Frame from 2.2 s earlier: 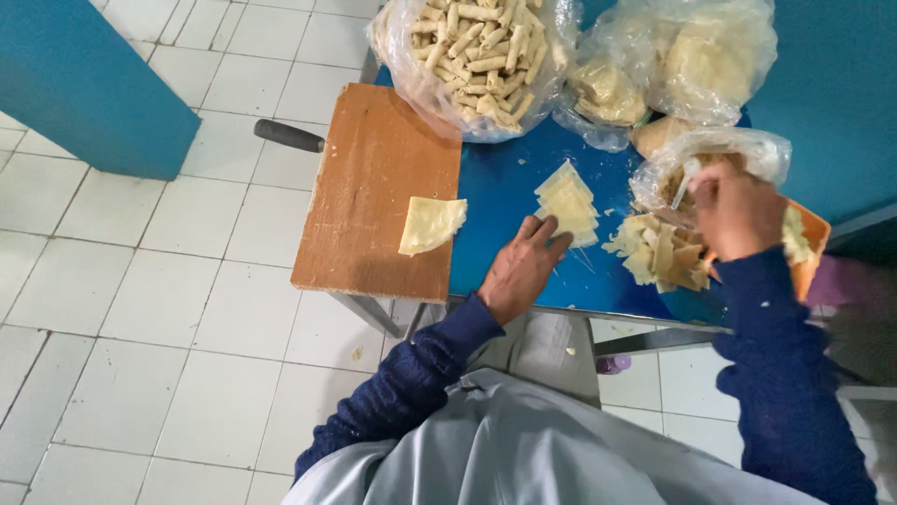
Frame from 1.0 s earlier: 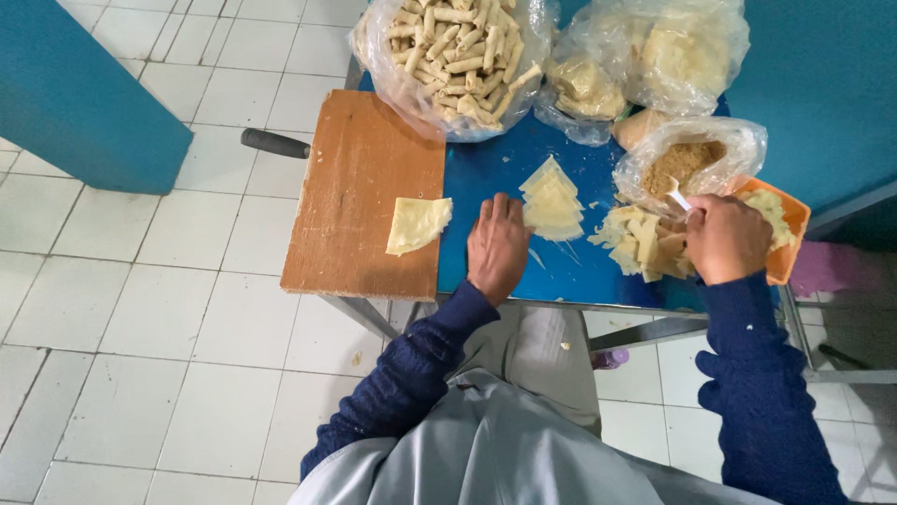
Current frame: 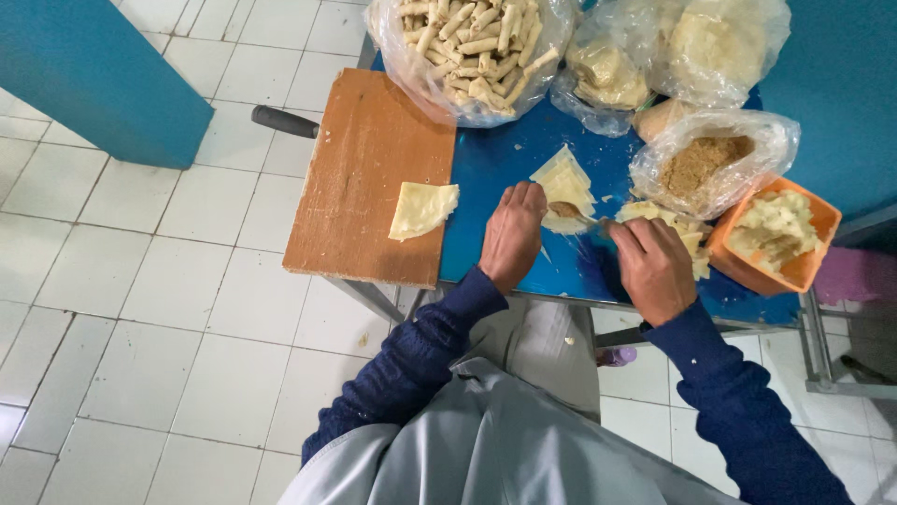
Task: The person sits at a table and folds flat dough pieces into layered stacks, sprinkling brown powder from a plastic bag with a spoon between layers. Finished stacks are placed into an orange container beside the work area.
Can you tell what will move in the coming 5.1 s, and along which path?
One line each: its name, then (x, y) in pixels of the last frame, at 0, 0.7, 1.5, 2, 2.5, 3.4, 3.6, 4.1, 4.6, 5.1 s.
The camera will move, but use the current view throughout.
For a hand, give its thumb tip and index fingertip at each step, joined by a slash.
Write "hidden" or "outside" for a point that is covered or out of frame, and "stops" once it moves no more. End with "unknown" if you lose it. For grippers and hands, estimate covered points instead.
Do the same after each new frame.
white plastic spoon: (577, 216) (702, 182) (692, 168) stops
thin dough wrapper: (566, 201) (570, 201) (565, 202) (567, 196) (569, 192) (568, 190) (567, 189) (568, 187) (567, 191) (572, 177)
left hand: (532, 214)/(538, 206) (548, 209)/(552, 193) (559, 237)/(560, 207) (558, 216)/(558, 210) (548, 206)/(556, 204) (552, 202)/(555, 204) (550, 205)/(555, 199) (554, 204)/(554, 197) (542, 209)/(550, 190) (538, 235)/(558, 214)
right hand: (619, 243)/(606, 225) (683, 207)/(676, 191) (591, 219)/(587, 205) (580, 206)/(586, 205) (575, 218)/(570, 207) (566, 211)/(572, 207) (572, 206)/(574, 201) (570, 202)/(571, 198) (577, 213)/(572, 199) (602, 181)/(576, 143)

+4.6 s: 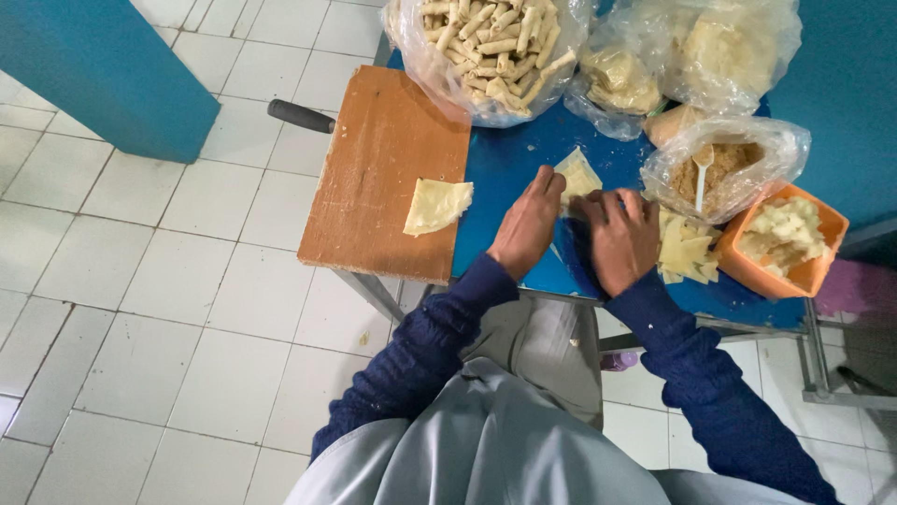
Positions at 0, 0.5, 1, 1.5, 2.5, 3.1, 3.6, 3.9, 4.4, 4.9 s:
white plastic spoon: (701, 173) (701, 173) (701, 173) (701, 173) (715, 185) (710, 191) (692, 192) (598, 204) (592, 211) (724, 176)
thin dough wrapper: (576, 194) (581, 180) (593, 154) hidden hidden hidden hidden hidden hidden hidden
left hand: (550, 211)/(559, 192) (546, 237)/(566, 216) (573, 240)/(579, 219) (572, 239)/(581, 218) (569, 240)/(577, 220) (564, 223)/(569, 201) (549, 208)/(541, 192) (538, 203)/(542, 194) (553, 194)/(551, 184) (568, 221)/(570, 189)
right hand: (584, 215)/(580, 202) (609, 185)/(585, 146) (599, 153)/(604, 111) (721, 151)/(723, 160) (735, 202)/(730, 195) (734, 207)/(727, 200) (722, 218)/(711, 201) (631, 221)/(620, 206) (629, 242)/(616, 222) (666, 213)/(659, 198)

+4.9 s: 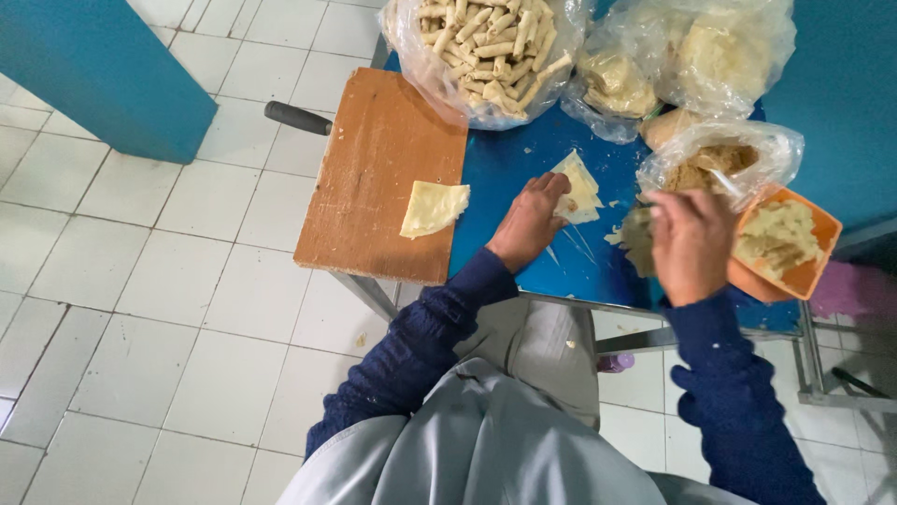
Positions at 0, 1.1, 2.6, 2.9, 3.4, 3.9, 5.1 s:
white plastic spoon: (719, 180) (703, 181) (703, 181) (703, 181) (702, 181) (702, 182) (699, 195)
thin dough wrapper: (577, 194) (576, 191) (575, 187) (576, 170) (597, 111) hidden hidden
thin dough wrapper: hidden hidden hidden (576, 187) (576, 187) (576, 187) (558, 226)
left hand: (564, 223)/(566, 191) (560, 213)/(563, 205) (543, 207)/(557, 189) (551, 222)/(563, 208) (553, 224)/(564, 212) (557, 190)/(543, 171) (536, 224)/(536, 208)
right hand: (662, 215)/(655, 201) (586, 205)/(588, 203) (583, 200)/(576, 186) (601, 172)/(587, 141) (602, 111)/(606, 70) (704, 188)/(711, 189) (726, 224)/(718, 206)

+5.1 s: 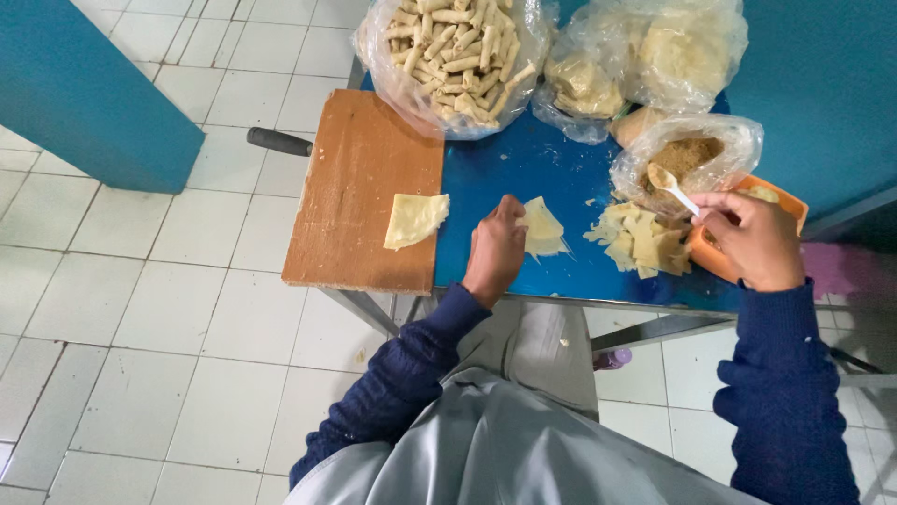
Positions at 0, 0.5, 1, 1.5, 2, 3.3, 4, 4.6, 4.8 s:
white plastic spoon: (674, 188) (555, 240) (606, 221) (676, 171) stops
thin dough wrapper: (541, 227) (538, 228) (542, 229) (544, 229) (541, 231) (539, 222) (537, 220) (548, 200) (551, 63)
left hand: (520, 227)/(519, 212) (510, 243)/(512, 211) (520, 234)/(522, 211) (530, 252)/(534, 219) (531, 251)/(534, 229) (531, 228)/(531, 227) (521, 254)/(532, 231) (525, 257)/(536, 238) (527, 256)/(537, 239)
right hand: (704, 214)/(694, 197) (593, 260)/(579, 246) (642, 255)/(634, 237) (610, 251)/(594, 237) (547, 253)/(549, 234) (548, 236)/(547, 229) (559, 239)/(545, 214) (554, 204)/(546, 163) (591, 75)/(591, 38)

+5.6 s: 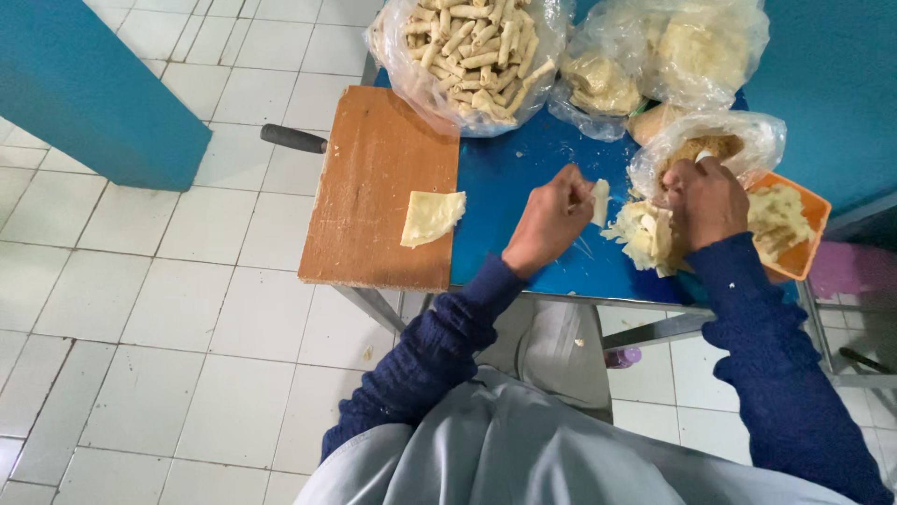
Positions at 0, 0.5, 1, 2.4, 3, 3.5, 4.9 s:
white plastic spoon: (701, 159) (718, 180) (703, 189) (564, 254) (724, 154) (693, 166) (693, 166)
thin dough wrapper: (600, 202) (554, 246) (548, 246) stops
left hand: (588, 200)/(578, 199) (535, 245)/(540, 225) (526, 251)/(536, 218) (517, 247)/(525, 215) (534, 268)/(536, 235) (534, 254)/(535, 234) (543, 251)/(539, 244)
right hand: (673, 190)/(674, 184) (733, 209)/(737, 202) (728, 213)/(729, 216) (620, 276)/(607, 262) (764, 213)/(761, 193) (571, 287)/(564, 267) (551, 254)/(556, 243)

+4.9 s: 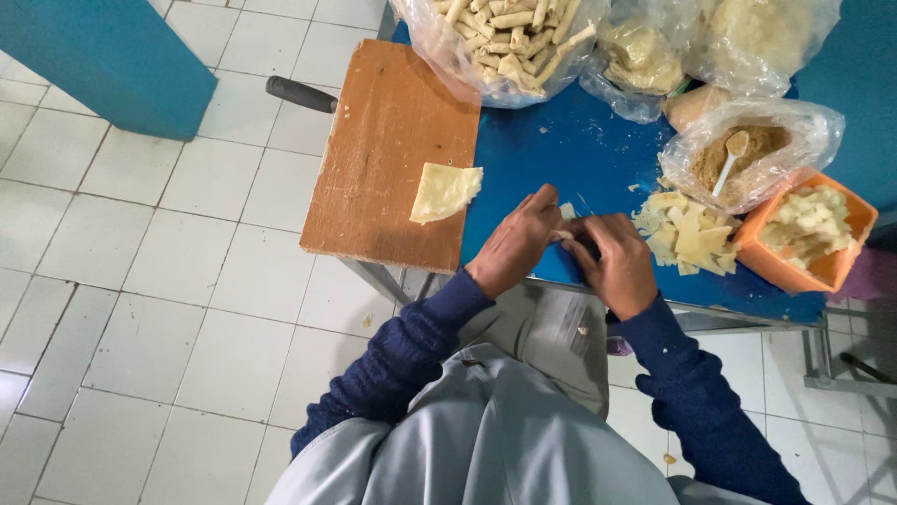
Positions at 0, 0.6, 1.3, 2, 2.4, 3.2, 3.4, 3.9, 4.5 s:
thin dough wrapper: (563, 226) (564, 221) (563, 225) (563, 183) hidden hidden hidden hidden hidden
stack of dough wrappers: (444, 191) (444, 191) (444, 191) (444, 191) (464, 186) (564, 210) (565, 210) (555, 215) (549, 206)
thin dough wrapper: hidden hidden hidden hidden hidden hidden hidden (618, 194) (589, 180)
left hand: (557, 235)/(553, 228) (549, 220)/(553, 216) (553, 228)/(561, 214) (446, 195)/(419, 174) (455, 185)/(445, 175) (562, 223)/(556, 199) (572, 224)/(561, 201) (542, 210)/(536, 201) (543, 216)/(543, 190)
right hand: (565, 239)/(572, 228) (570, 231)/(569, 221) (585, 226)/(581, 219) (571, 182)/(569, 170) (596, 47)/(586, 35) (581, 221)/(582, 212) (577, 224)/(575, 218) (649, 183)/(647, 177) (570, 218)/(575, 201)

